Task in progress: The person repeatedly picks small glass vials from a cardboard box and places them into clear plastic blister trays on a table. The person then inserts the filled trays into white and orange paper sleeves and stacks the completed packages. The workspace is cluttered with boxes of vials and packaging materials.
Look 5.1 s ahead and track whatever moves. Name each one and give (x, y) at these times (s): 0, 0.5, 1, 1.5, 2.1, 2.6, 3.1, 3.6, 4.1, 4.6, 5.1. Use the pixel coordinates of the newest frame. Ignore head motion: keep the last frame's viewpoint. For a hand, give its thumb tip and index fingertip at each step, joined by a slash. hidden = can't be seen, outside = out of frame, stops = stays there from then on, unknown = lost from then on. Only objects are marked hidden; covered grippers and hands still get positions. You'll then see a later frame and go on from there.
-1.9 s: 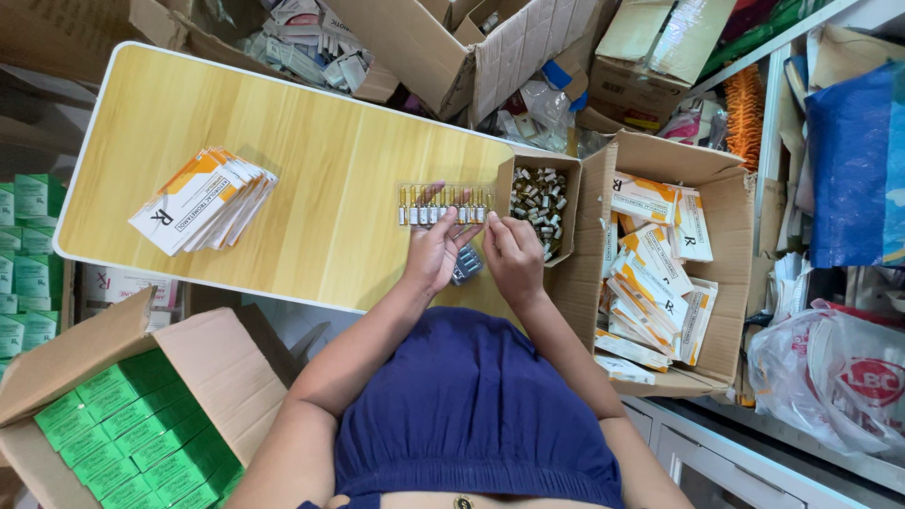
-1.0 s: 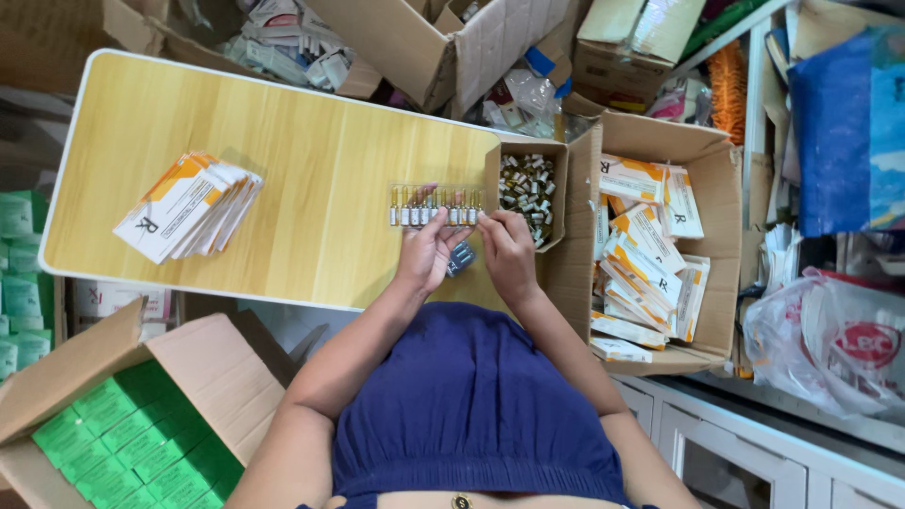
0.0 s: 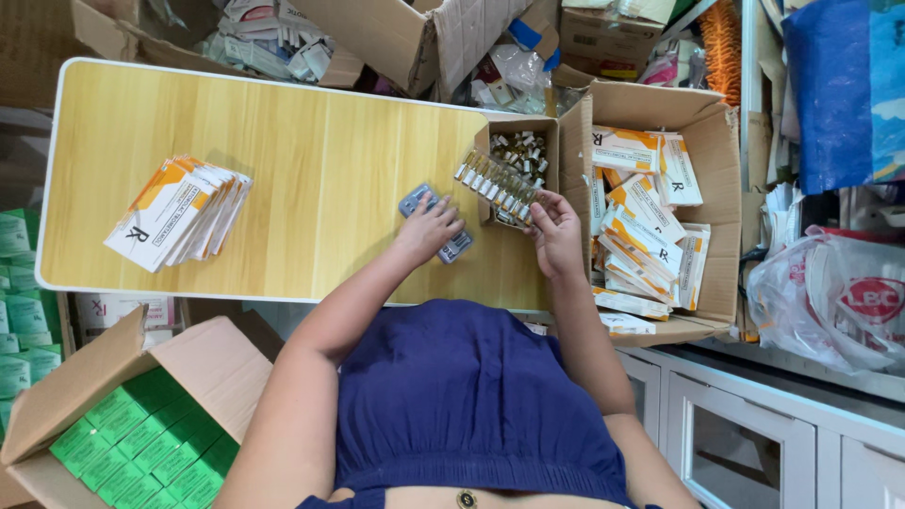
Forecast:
clear blister tray filled with vials: (498, 187) (570, 202) (723, 286) (725, 255) (706, 218) (723, 259) (466, 256) (455, 255) (439, 255) stops
blue-grey stack of empty blister trays: (436, 223) (388, 191) stops
white and orange Rx sleeve: hidden hidden hidden hidden (624, 188) (685, 162) (462, 193) (448, 256) (453, 197) (387, 188) (392, 209)
small amber glass vial: (530, 206) (602, 230) (747, 322) (753, 288) (736, 250) (750, 294) (495, 256) (487, 253) (478, 251) stops
left hand: (441, 236)/(463, 219) (499, 212)/(506, 182) (641, 246)/(632, 221) (653, 245)/(659, 224) (624, 230)/(631, 217) (637, 172)/(655, 160) (420, 156)/(427, 150) (438, 234)/(447, 203) (465, 234)/(448, 167) (407, 221)/(444, 174) (411, 254)/(441, 210)
right hand: (537, 205)/(539, 194) (610, 228)/(614, 217) (759, 320)/(764, 313) (765, 287)/(766, 279) (753, 248)/(754, 237) (760, 291)/(764, 280) (498, 246)/(495, 240) (484, 226)/(472, 219) (482, 193)/(484, 192) (451, 201)/(449, 196) (437, 232)/(414, 221)

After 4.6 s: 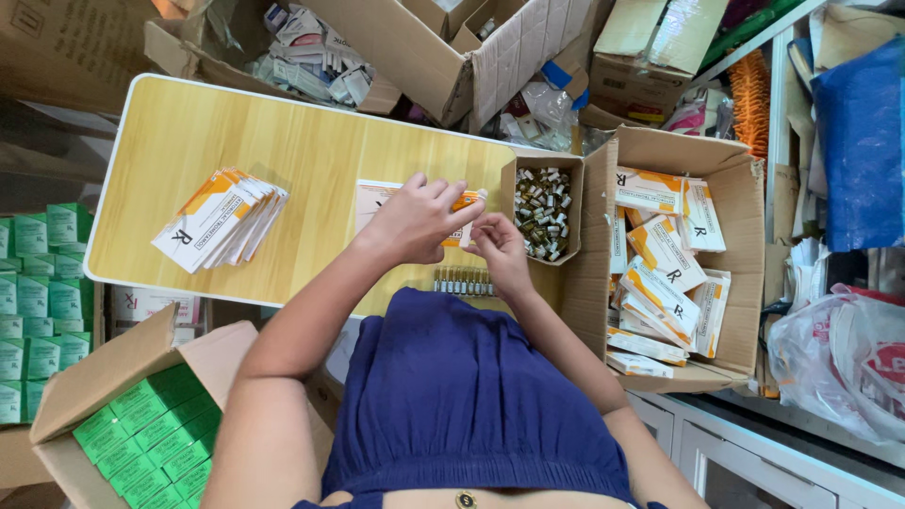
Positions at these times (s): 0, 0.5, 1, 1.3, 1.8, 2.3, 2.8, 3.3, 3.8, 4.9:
white and orange Rx sleeve: (417, 212) (418, 232) (413, 244) (421, 253) (416, 259) (410, 254) (400, 244) (362, 254) (366, 263) (372, 278)
white folded paper leaflet: hidden hidden hidden hidden hidden hidden hidden (419, 230) (483, 232) (470, 265)
left hand: (432, 246)/(474, 204) (432, 279)/(466, 238) (436, 284)/(459, 227) (445, 285)/(468, 227) (444, 289)/(458, 230) (433, 283)/(450, 224) (427, 269)/(444, 206) (396, 270)/(400, 217) (389, 284)/(394, 230) (454, 251)/(448, 253)
right hand: (476, 230)/(475, 225) (459, 258)/(438, 246) (446, 260)/(446, 238) (448, 257)/(459, 232) (452, 264)/(451, 242) (460, 254)/(462, 246) (463, 242)/(462, 233) (480, 236)/(482, 237) (501, 235)/(505, 243) (471, 278)/(487, 255)

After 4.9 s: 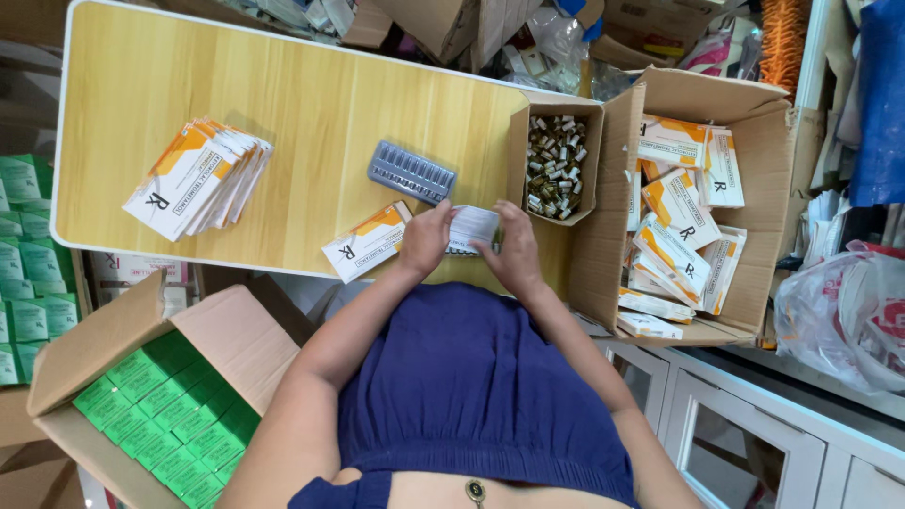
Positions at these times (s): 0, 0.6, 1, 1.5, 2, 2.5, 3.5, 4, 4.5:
clear blister tray filled with vials: (464, 249) (448, 251) (437, 244) (425, 236) (428, 231) (425, 247) hidden hidden hidden
white and orange Rx sleeve: (368, 242) (367, 241) (362, 240) (369, 246) (372, 249) (382, 247) (421, 229) (437, 227) (437, 229)
white folded paper leaflet: (472, 228) (467, 245) (459, 240) (446, 237) (446, 233) (436, 240) hidden hidden hidden
left hand: (455, 212)/(448, 214) (404, 256)/(401, 210) (387, 256)/(409, 248) (396, 259)/(418, 259) (398, 258)/(423, 259) (406, 270)/(431, 253) (448, 246)/(430, 206) (463, 242)/(430, 197) (466, 241)/(433, 202)
right hand: (474, 242)/(491, 217) (468, 275)/(463, 251) (464, 266)/(454, 245) (455, 263)/(439, 236) (452, 260)/(437, 233) (441, 266)/(428, 248) (460, 227)/(450, 217) (454, 228)/(458, 219) (453, 230)/(457, 224)

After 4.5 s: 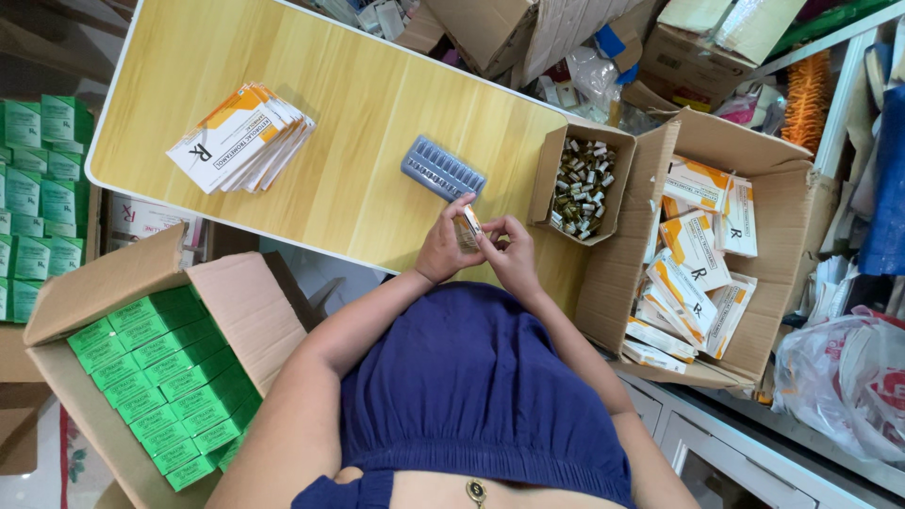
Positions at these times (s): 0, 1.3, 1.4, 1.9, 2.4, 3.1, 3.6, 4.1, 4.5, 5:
white and orange Rx sleeve: (468, 230) (482, 225) (482, 224) (479, 225) (219, 122) (238, 144) stops
white and orange Rx sleeve: hidden hidden hidden hidden hidden hidden (687, 302) (622, 207) (493, 209) (433, 189)
left hand: (489, 249)/(465, 205) (495, 244)/(481, 213) (495, 243)/(482, 209) (487, 251)/(490, 203) (267, 159)/(254, 79) (559, 256)/(596, 213) (615, 313)/(636, 279) (567, 197)/(567, 170) (503, 244)/(493, 177) (443, 220)/(428, 176)
right hand: (479, 236)/(484, 231) (490, 231)/(490, 218) (489, 238)/(486, 219) (492, 236)/(497, 221) (488, 241)/(492, 219) (659, 273)/(687, 250) (686, 289)/(691, 282) (638, 235)/(667, 216) (526, 201)/(535, 191) (469, 188)/(463, 178)

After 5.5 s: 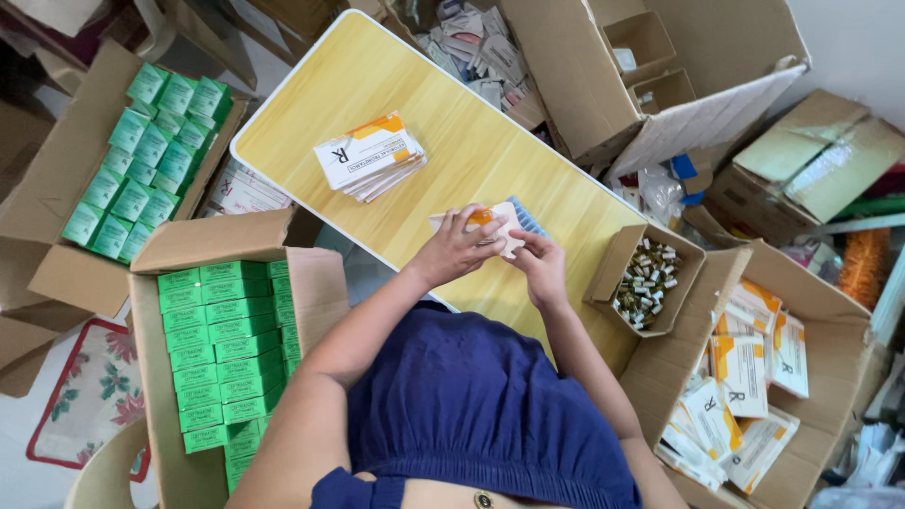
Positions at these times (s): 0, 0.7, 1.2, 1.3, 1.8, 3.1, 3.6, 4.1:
blue-grey stack of empty blister trays: (522, 222) (522, 222) (523, 238) (522, 237) (544, 282) (544, 293) stops
white and orange Rx sleeve: (477, 229) (430, 243) stops
small amber glass vial: hidden hidden (612, 257) (580, 260) hidden hidden hidden hidden
left hand: (483, 256)/(500, 240) (440, 268)/(463, 255) (518, 269)/(543, 233) (522, 271)/(549, 236) (560, 268)/(548, 254) (556, 282)/(552, 254) (549, 278)/(555, 251) (544, 278)/(548, 255)
right hand: (516, 248)/(511, 234) (636, 270)/(636, 260) (609, 267)/(608, 259) (576, 269)/(582, 256) (561, 272)/(578, 255) (565, 273)/(570, 258) (556, 275)/(563, 262) (547, 279)/(558, 264)

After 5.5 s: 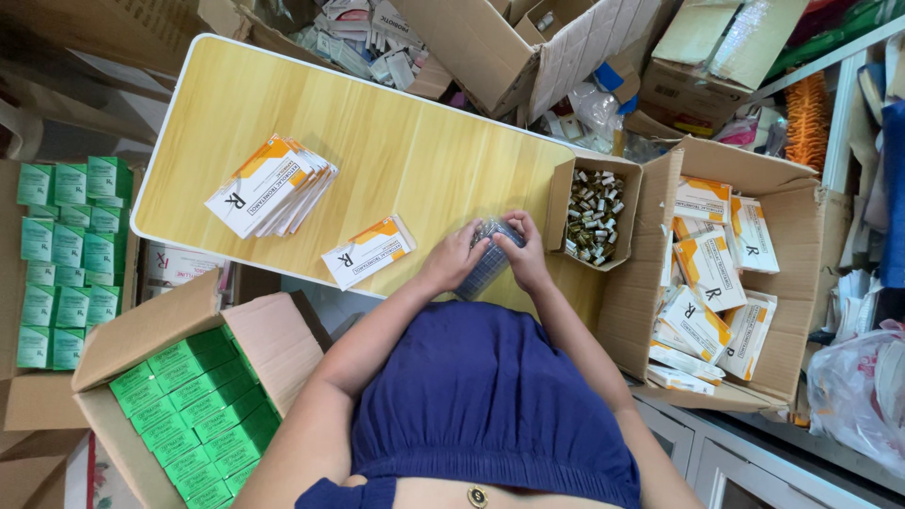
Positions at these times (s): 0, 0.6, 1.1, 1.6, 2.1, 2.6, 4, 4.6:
blue-grey stack of empty blister trays: (486, 259) (478, 262) (472, 264) (482, 254) (484, 242) (496, 261) (547, 267) (547, 267)
single clear plastic blister tray: hidden (461, 234) (446, 239) (414, 208) (450, 229) (464, 232) (515, 224) (542, 239)
small amber glass vial: hidden hidden hidden hidden hidden hidden (573, 189) (552, 235)
left hand: (487, 240)/(478, 219) (470, 234)/(466, 215) (448, 224)/(436, 206) (385, 184)/(416, 169) (431, 195)/(459, 201) (443, 198)/(473, 205) (472, 203)/(500, 209) (520, 202)/(549, 213)
right hand: (497, 236)/(504, 219) (492, 240)/(499, 223) (489, 238)/(495, 222) (513, 234)/(516, 222) (493, 248)/(505, 227) (485, 283)/(491, 256) (576, 187)/(579, 183) (573, 235)/(571, 228)

